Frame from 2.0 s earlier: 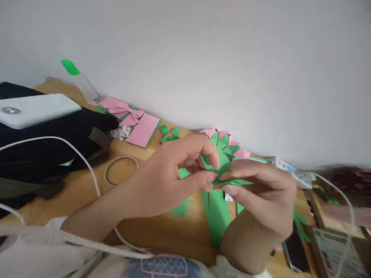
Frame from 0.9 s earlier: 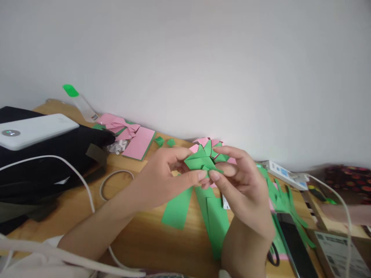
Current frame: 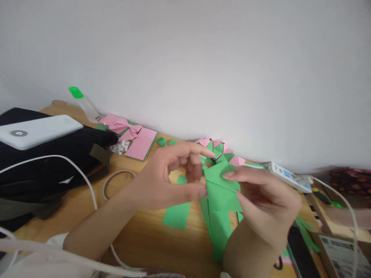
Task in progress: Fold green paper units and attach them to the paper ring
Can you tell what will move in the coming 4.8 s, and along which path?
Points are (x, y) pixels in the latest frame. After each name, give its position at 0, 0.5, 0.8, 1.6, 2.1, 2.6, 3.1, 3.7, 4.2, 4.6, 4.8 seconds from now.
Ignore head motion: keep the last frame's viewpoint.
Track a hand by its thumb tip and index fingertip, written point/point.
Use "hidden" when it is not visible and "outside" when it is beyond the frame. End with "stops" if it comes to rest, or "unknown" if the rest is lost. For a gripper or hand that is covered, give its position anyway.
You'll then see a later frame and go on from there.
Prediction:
folded green paper unit: (221, 185) (213, 180) (214, 178) (215, 169) (217, 167) (208, 167) (208, 167) (206, 167) (209, 172) (214, 174) (218, 173)
left hand: (209, 187)/(219, 163) (214, 171)/(207, 175) (212, 169)/(209, 173) (210, 169)/(215, 174) (209, 170)/(213, 186) (206, 161)/(208, 178) (209, 171)/(205, 185) (217, 181)/(215, 183) (220, 182)/(215, 188) (218, 183)/(213, 190) (213, 177)/(209, 186)
right hand: (226, 183)/(229, 175) (222, 190)/(208, 179) (220, 191)/(208, 176) (209, 180)/(214, 176) (210, 171)/(225, 148) (212, 173)/(213, 171) (212, 175)/(215, 187) (214, 169)/(217, 173) (217, 170)/(221, 179) (215, 178)/(222, 184) (218, 177)/(226, 184)

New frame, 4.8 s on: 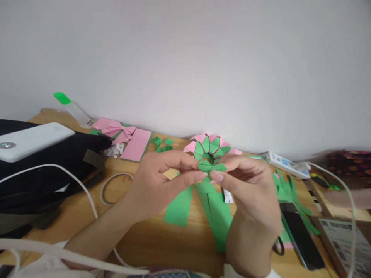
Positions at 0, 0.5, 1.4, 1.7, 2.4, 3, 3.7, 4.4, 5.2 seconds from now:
folded green paper unit: (210, 168) (206, 169) (205, 177) (202, 171) (199, 168) (200, 170) (199, 165) (203, 171) (208, 191)
left hand: (206, 172)/(201, 181) (202, 168)/(198, 179) (198, 176)/(190, 188) (197, 172)/(188, 183) (196, 166)/(190, 175) (199, 171)/(189, 183) (198, 165)/(192, 173) (202, 172)/(207, 163) (205, 192)/(211, 186)
right hand: (210, 172)/(219, 179) (209, 172)/(214, 183) (209, 164)/(212, 178) (212, 164)/(210, 176) (207, 163)/(206, 172) (207, 167)/(207, 174) (208, 163)/(209, 170) (214, 174)/(210, 178) (219, 191)/(213, 188)

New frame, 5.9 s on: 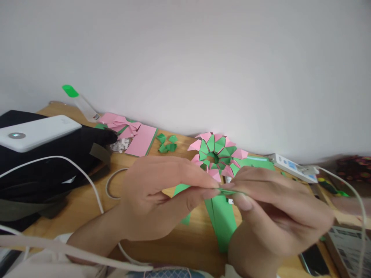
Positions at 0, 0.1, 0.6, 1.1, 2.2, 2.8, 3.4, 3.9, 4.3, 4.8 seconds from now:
folded green paper unit: (225, 191) (226, 188) (228, 184) (216, 177) (212, 230) (180, 219) hidden hidden hidden hidden
green rectangular paper strip: (182, 191) (182, 191) (182, 191) (182, 191) (182, 191) (182, 191) (195, 260) outside outside hidden
left hand: (217, 186)/(218, 189) (214, 183)/(218, 187) (220, 181)/(223, 185) (212, 171)/(214, 184) (238, 266)/(205, 243) (185, 232)/(178, 237) (170, 188)/(167, 187) (159, 243)/(150, 248) (190, 270)/(190, 230) (215, 210)/(204, 206)
right hand: (233, 188)/(228, 187) (231, 187)/(225, 186) (227, 183)/(225, 181) (216, 178)/(216, 181) (230, 242)/(223, 235) (180, 218)/(178, 213) (169, 255)/(175, 234) (188, 277)/(180, 274) (192, 259)/(194, 247) (224, 208)/(224, 206)

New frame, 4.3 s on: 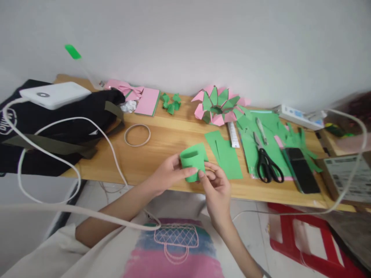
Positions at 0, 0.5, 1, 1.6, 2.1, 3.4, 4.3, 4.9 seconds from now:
green rectangular paper strip: (193, 164) (206, 104) (218, 78) (206, 80) (207, 78) (208, 77) (206, 81) (203, 71)
left hand: (199, 172)/(198, 159) (215, 104)/(206, 111) (192, 91)/(221, 76) (209, 85)/(204, 91) (209, 86)/(207, 84) (210, 81)/(211, 71) (200, 75)/(203, 62) (190, 59)/(187, 61)
right hand: (201, 172)/(202, 165) (223, 101)/(222, 100) (229, 57)/(231, 55) (223, 77)/(228, 62) (227, 74)/(233, 55) (230, 76)/(228, 70) (227, 82)/(227, 74) (229, 77)/(228, 73)

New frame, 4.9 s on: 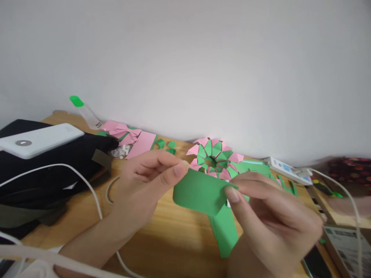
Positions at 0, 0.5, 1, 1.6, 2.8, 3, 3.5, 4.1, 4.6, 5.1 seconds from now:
green rectangular paper strip: (201, 192) (200, 177) (196, 174) (189, 184) (196, 194) (201, 209) (200, 217) (200, 209) (206, 208) (213, 205)
left hand: (188, 164)/(185, 171) (196, 171)/(193, 170) (179, 153)/(179, 155) (200, 182)/(195, 185) (187, 172)/(192, 178) (199, 182)/(204, 194) (200, 188)/(204, 201) (198, 185)/(205, 194) (197, 186)/(205, 197) (188, 176)/(193, 185)
right hand: (227, 189)/(226, 193) (222, 190)/(226, 200) (217, 193)/(220, 206) (213, 201)/(215, 215) (218, 201)/(218, 205) (217, 192)/(211, 184) (213, 194)/(214, 200) (220, 191)/(219, 195) (226, 189)/(228, 200) (241, 188)/(245, 193)

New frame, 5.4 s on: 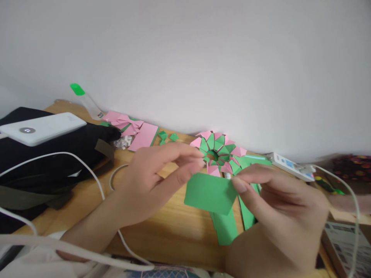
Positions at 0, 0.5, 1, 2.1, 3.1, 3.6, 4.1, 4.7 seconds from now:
green rectangular paper strip: (211, 194) (208, 202) (208, 200) (203, 187) (214, 182) (216, 178) (222, 186) (203, 152)
left hand: (196, 161)/(203, 164) (204, 174)/(207, 187) (204, 173)/(205, 184) (199, 163)/(203, 168) (214, 181)/(225, 161) (221, 202)/(230, 162) (222, 198)/(240, 165) (194, 147)/(191, 141)
right hand: (236, 180)/(239, 187) (217, 178)/(215, 182) (227, 180)/(229, 189) (220, 169)/(217, 167) (217, 193)/(219, 182) (221, 189)/(224, 186) (241, 202)/(232, 193) (238, 162)/(239, 162)

